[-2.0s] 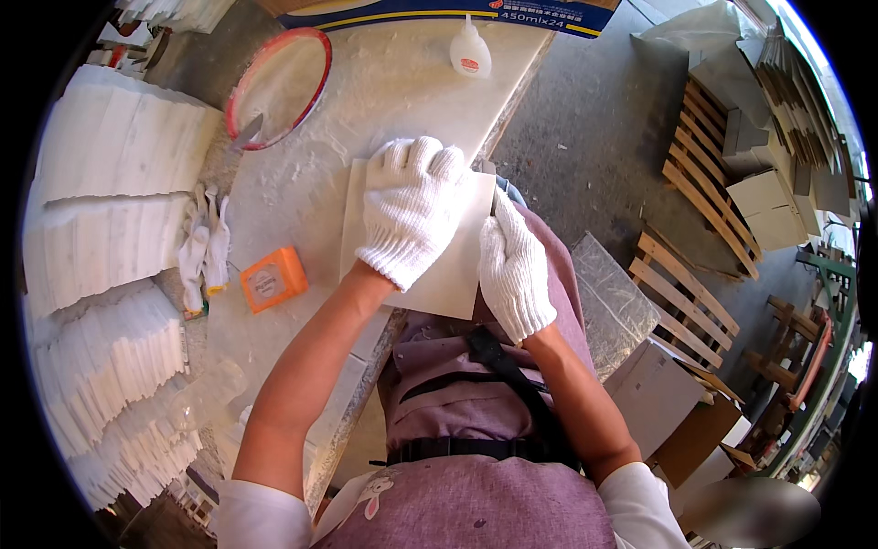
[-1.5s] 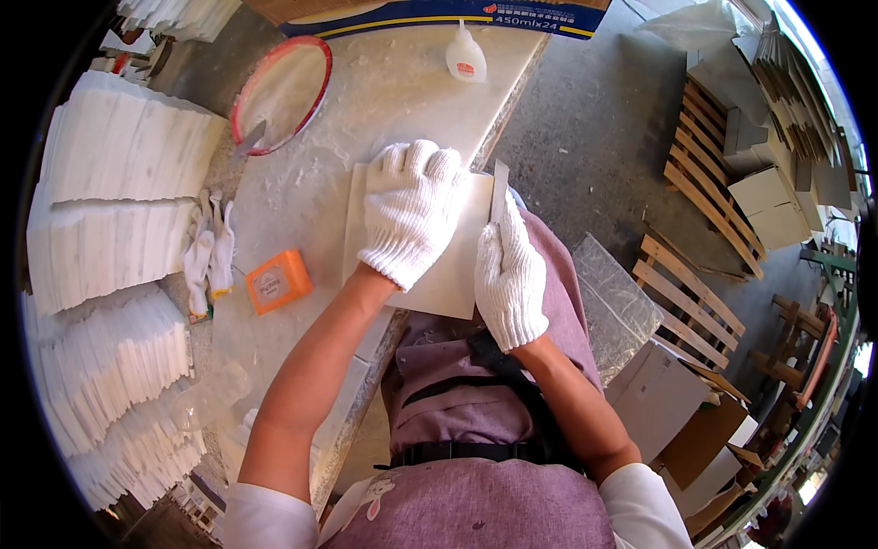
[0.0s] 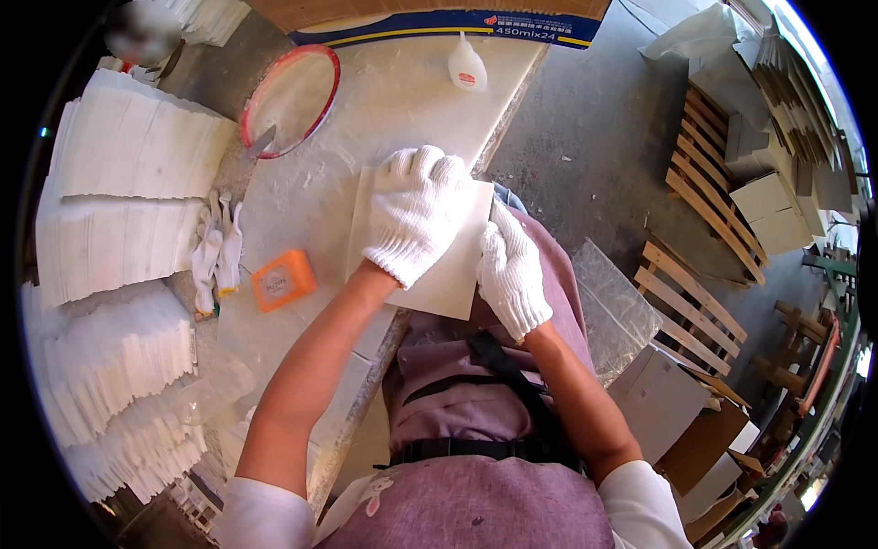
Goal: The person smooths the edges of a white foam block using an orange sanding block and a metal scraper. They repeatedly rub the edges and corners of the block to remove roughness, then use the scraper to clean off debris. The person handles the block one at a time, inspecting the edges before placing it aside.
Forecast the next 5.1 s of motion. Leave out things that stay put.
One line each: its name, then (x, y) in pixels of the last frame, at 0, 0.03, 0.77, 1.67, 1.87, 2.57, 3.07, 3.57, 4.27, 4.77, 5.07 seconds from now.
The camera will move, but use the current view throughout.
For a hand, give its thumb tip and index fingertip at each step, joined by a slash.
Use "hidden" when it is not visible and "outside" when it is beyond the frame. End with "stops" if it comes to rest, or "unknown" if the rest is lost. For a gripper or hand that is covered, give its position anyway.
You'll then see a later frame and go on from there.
white square block: (428, 247) (427, 248) (412, 234) (312, 243) (322, 272) (199, 479) (264, 467) (258, 467) (268, 462) stops
metal scraper blade: (492, 206) (490, 208) (563, 178) (557, 189) (541, 184) (469, 210) (461, 223) (463, 224) (429, 241) (384, 283) (321, 157)
left hand: (461, 184)/(457, 164) (461, 183)/(457, 163) (484, 322)/(468, 242) (218, 261)/(234, 227) (221, 286)/(241, 251) (211, 518)/(189, 507) (276, 471)/(251, 470) (276, 476)/(246, 460) (232, 454)/(217, 452) (368, 341)/(379, 343) (377, 349)/(381, 341)
right hand: (484, 229)/(482, 209) (484, 228)/(479, 213) (558, 196)/(534, 185) (543, 215)/(529, 205) (535, 216)/(520, 208) (479, 237)/(463, 228) (473, 243)/(458, 230) (472, 243)/(461, 235) (453, 282)/(442, 230) (425, 312)/(412, 276) (370, 165)/(358, 138)

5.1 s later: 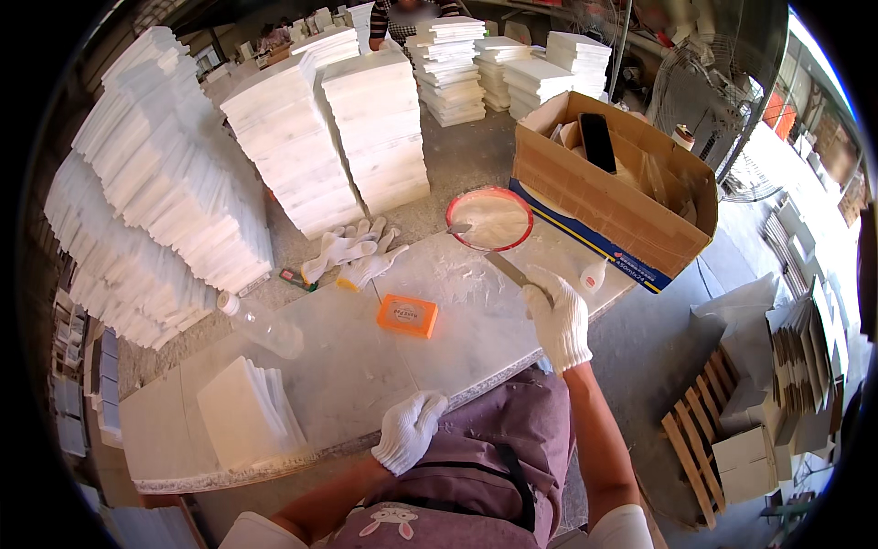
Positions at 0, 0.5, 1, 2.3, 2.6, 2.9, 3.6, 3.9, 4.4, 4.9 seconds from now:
metal scraper blade: (509, 269) (505, 236) stops
left hand: (440, 402)/(443, 400) (419, 400)/(418, 381) (420, 397)/(419, 378) (423, 393)/(424, 375) (402, 389)/(401, 366) (414, 281)/(404, 251) (330, 316)/(317, 305) (423, 325)/(416, 303) (411, 321)/(417, 328) (343, 341)/(351, 350)
right hand: (531, 294)/(530, 275) (512, 240)/(509, 231) (627, 164)/(643, 149) (592, 165)/(625, 155) (606, 132)/(632, 124) (443, 250)/(428, 260) (377, 329)/(356, 337) (407, 349)/(401, 339) (421, 312)/(396, 337) (426, 319)/(402, 327)

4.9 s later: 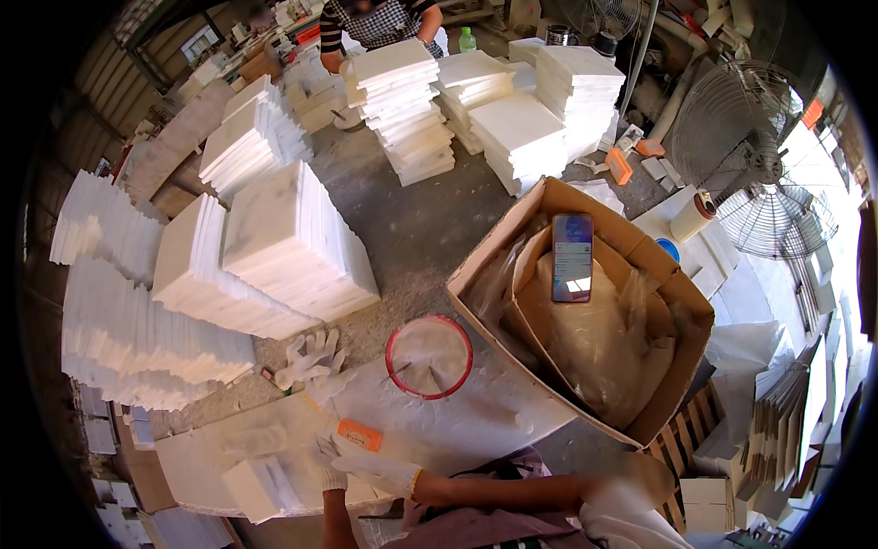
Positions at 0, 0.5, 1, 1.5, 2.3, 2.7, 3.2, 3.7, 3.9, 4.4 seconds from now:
pair of white work gloves: hidden (346, 465) (330, 459) (356, 476) (364, 488) (410, 492) (587, 491) (619, 351) (614, 361) (614, 361)
left hand: (318, 437)/(325, 441) (346, 454)/(346, 450) (284, 455)/(303, 435) (312, 472)/(330, 448) (356, 519)/(378, 498) (382, 524)/(387, 507) unknown
right hand: (359, 474)/(347, 468) (361, 475)/(355, 424) (355, 435)/(357, 439) (363, 443)/(369, 448) (418, 422)/(421, 406) (490, 456)/(494, 431) (688, 430)/(678, 405) (635, 305)/(643, 288) (624, 318)/(644, 281) (651, 324)/(644, 314)

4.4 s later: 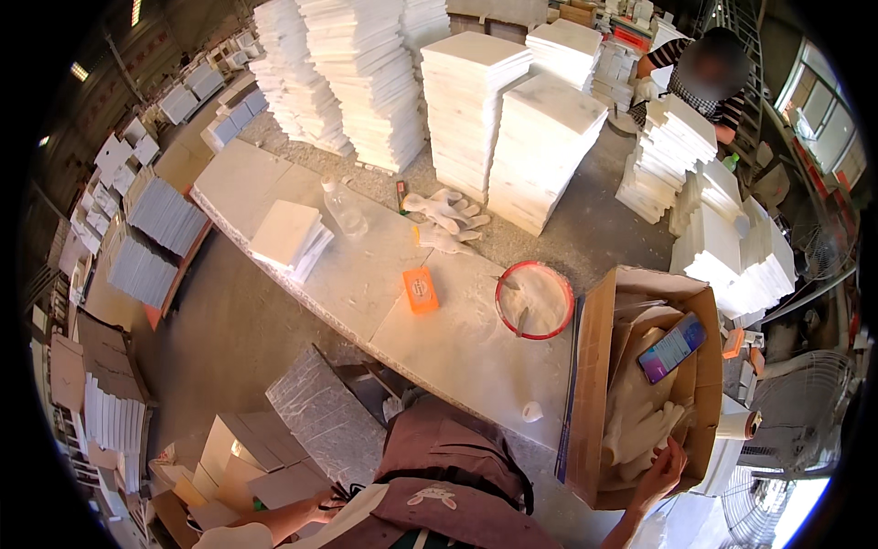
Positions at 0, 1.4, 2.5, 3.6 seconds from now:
left hand: (362, 446)/(359, 438) (364, 473)/(365, 472) (361, 485)/(364, 487) (459, 494)/(468, 479)
right hand: (668, 448)/(671, 437) (672, 442)/(670, 432) (674, 442)/(672, 431) (523, 517)/(527, 492)

